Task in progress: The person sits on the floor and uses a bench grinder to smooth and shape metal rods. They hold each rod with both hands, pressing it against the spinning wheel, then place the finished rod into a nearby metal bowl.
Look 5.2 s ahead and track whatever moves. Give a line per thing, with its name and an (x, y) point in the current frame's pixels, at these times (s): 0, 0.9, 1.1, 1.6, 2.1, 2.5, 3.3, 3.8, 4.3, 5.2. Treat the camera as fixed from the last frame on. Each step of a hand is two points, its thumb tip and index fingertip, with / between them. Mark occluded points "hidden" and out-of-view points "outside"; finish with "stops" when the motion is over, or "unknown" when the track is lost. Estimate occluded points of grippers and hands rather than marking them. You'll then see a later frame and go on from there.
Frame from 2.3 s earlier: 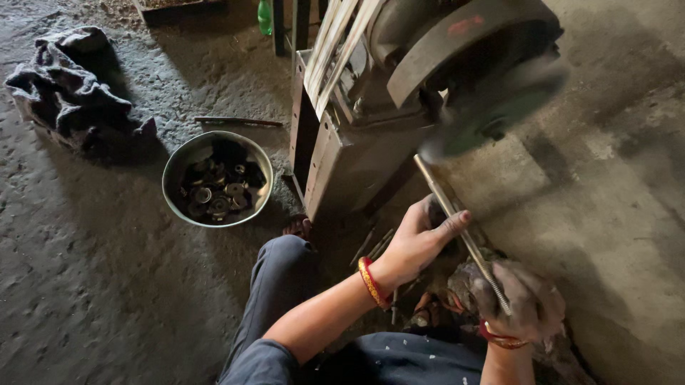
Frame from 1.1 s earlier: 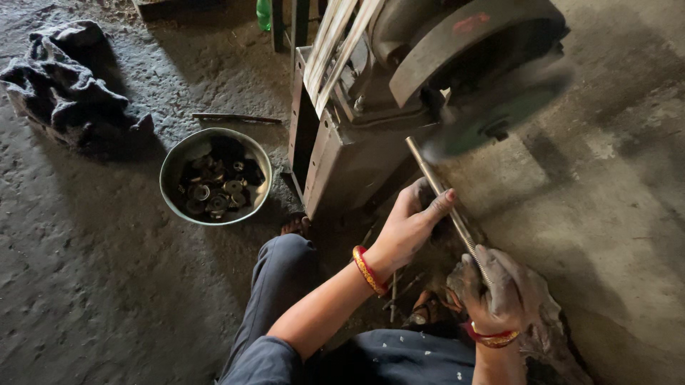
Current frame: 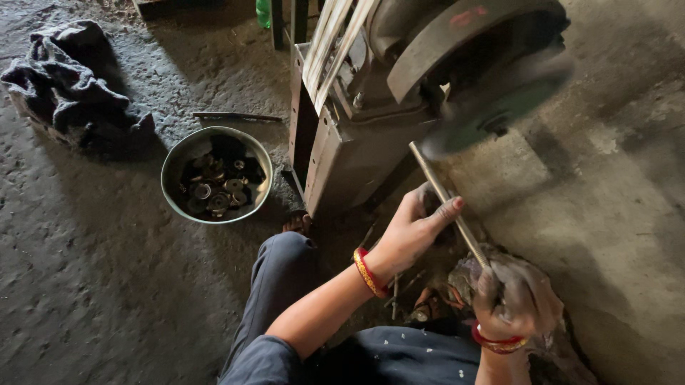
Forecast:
threaded metal rod: (457, 217) (456, 213) (455, 213) (458, 221) (449, 209) stops
left hand: (461, 202)/(464, 190) (457, 194)/(460, 180) (456, 194)/(460, 181) (461, 200)/(462, 193) (451, 192)/(453, 181) (452, 195)/(455, 179) (452, 194)/(455, 181) stops
right hand: (494, 264)/(496, 262) (485, 258)/(492, 255) (481, 260)/(490, 255) (460, 264)/(492, 259) (458, 241)/(472, 240) (462, 242)/(479, 245) (464, 244)/(476, 246) (462, 236)/(476, 241) stops

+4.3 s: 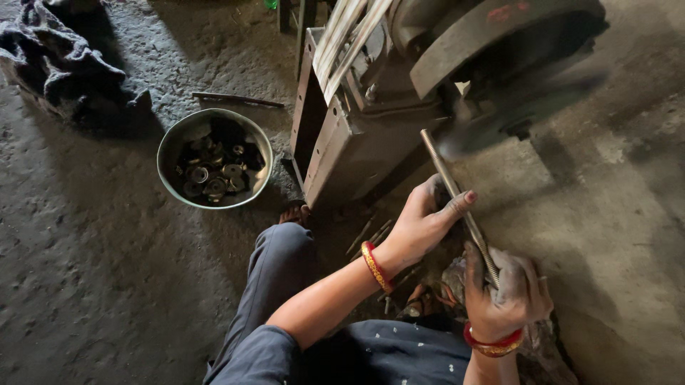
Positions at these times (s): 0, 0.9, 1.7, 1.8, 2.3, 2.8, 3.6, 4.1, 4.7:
right hand: (475, 241)/(492, 253) (478, 244)/(492, 250) (478, 239)/(488, 251) (479, 238)/(489, 243) (473, 240)/(489, 248) (472, 241)/(483, 248) (474, 239)/(489, 245) (472, 239)/(483, 242) (476, 244)/(489, 243)

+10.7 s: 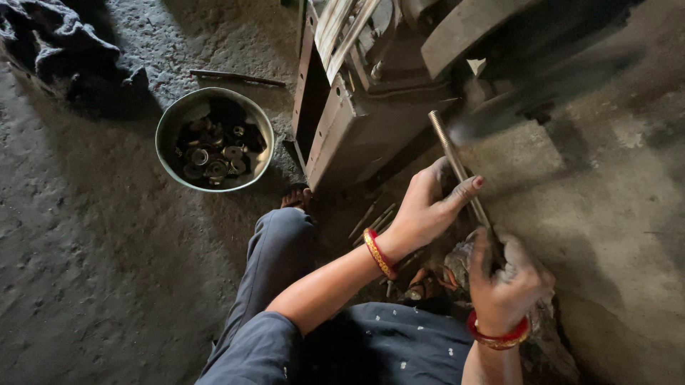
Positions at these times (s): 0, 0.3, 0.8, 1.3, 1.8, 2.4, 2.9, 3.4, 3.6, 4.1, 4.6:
threaded metal rod: (472, 195) (472, 193) (478, 207) stops
left hand: (481, 181)/(472, 178) (478, 182)/(472, 179) (484, 192)/(480, 181) (488, 198)/(479, 194) (485, 196)/(480, 186) (484, 198)/(483, 186) (483, 196)/(477, 193) (484, 194)/(479, 182) (484, 197)/(479, 187) (480, 191)/(476, 182) (483, 194)/(475, 182)
right hand: (482, 227)/(494, 230) (479, 230)/(497, 234) (486, 239)/(499, 245) (493, 252)/(503, 255) (477, 256)/(494, 255) (491, 252)/(502, 252) (491, 252)/(506, 252) (489, 253)/(500, 249) (474, 259)/(502, 254) (483, 244)/(498, 252) (491, 247)/(497, 253)

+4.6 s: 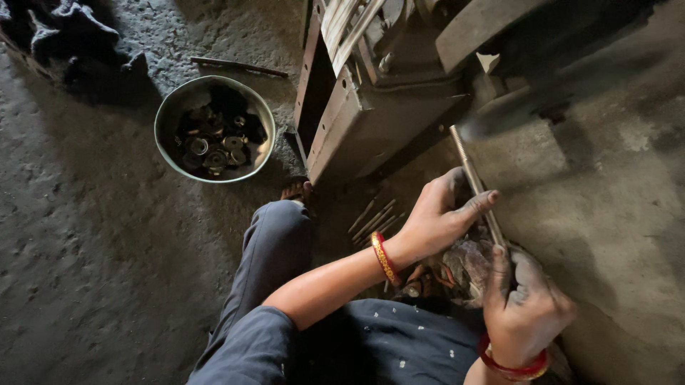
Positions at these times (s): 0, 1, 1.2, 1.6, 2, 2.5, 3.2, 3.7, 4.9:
threaded metal rod: (488, 212) (487, 209) (488, 210) (485, 214) (472, 210) (424, 212) (423, 193) (426, 193) (433, 195)
left hand: (496, 196)/(487, 184) (497, 193)/(491, 182) (496, 196)/(487, 182) (494, 199)/(484, 190) (486, 200)/(471, 197) (445, 203)/(432, 202) (453, 190)/(442, 194) (458, 191)/(449, 193) (472, 197)/(464, 198)
right hand: (501, 250)/(506, 257) (493, 246)/(507, 250) (494, 246)/(507, 251) (484, 254)/(491, 246) (476, 262)/(478, 271) (409, 253)/(405, 246) (387, 244)/(377, 228) (381, 238)/(382, 208) (380, 235)/(379, 213)

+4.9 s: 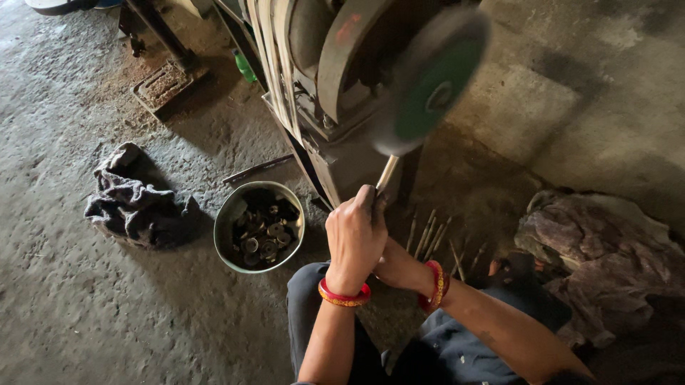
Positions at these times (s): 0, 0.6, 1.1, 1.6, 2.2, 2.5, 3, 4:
threaded metal rod: (372, 205) (367, 208) (371, 209) (373, 209) (379, 218) (373, 223) stops
left hand: (381, 199)/(372, 204) (378, 202)/(369, 204) (380, 200)/(370, 206) (382, 200)/(370, 207) (370, 221)/(383, 198) (375, 218)/(381, 214) (379, 206)/(386, 203) (381, 203)/(391, 201)
right hand: (360, 259)/(352, 238) (359, 259)/(349, 233) (360, 258)/(352, 234) (361, 261)/(355, 234) (381, 225)/(383, 216) (359, 258)/(368, 250) (352, 277)/(367, 267) (359, 274)/(369, 264)

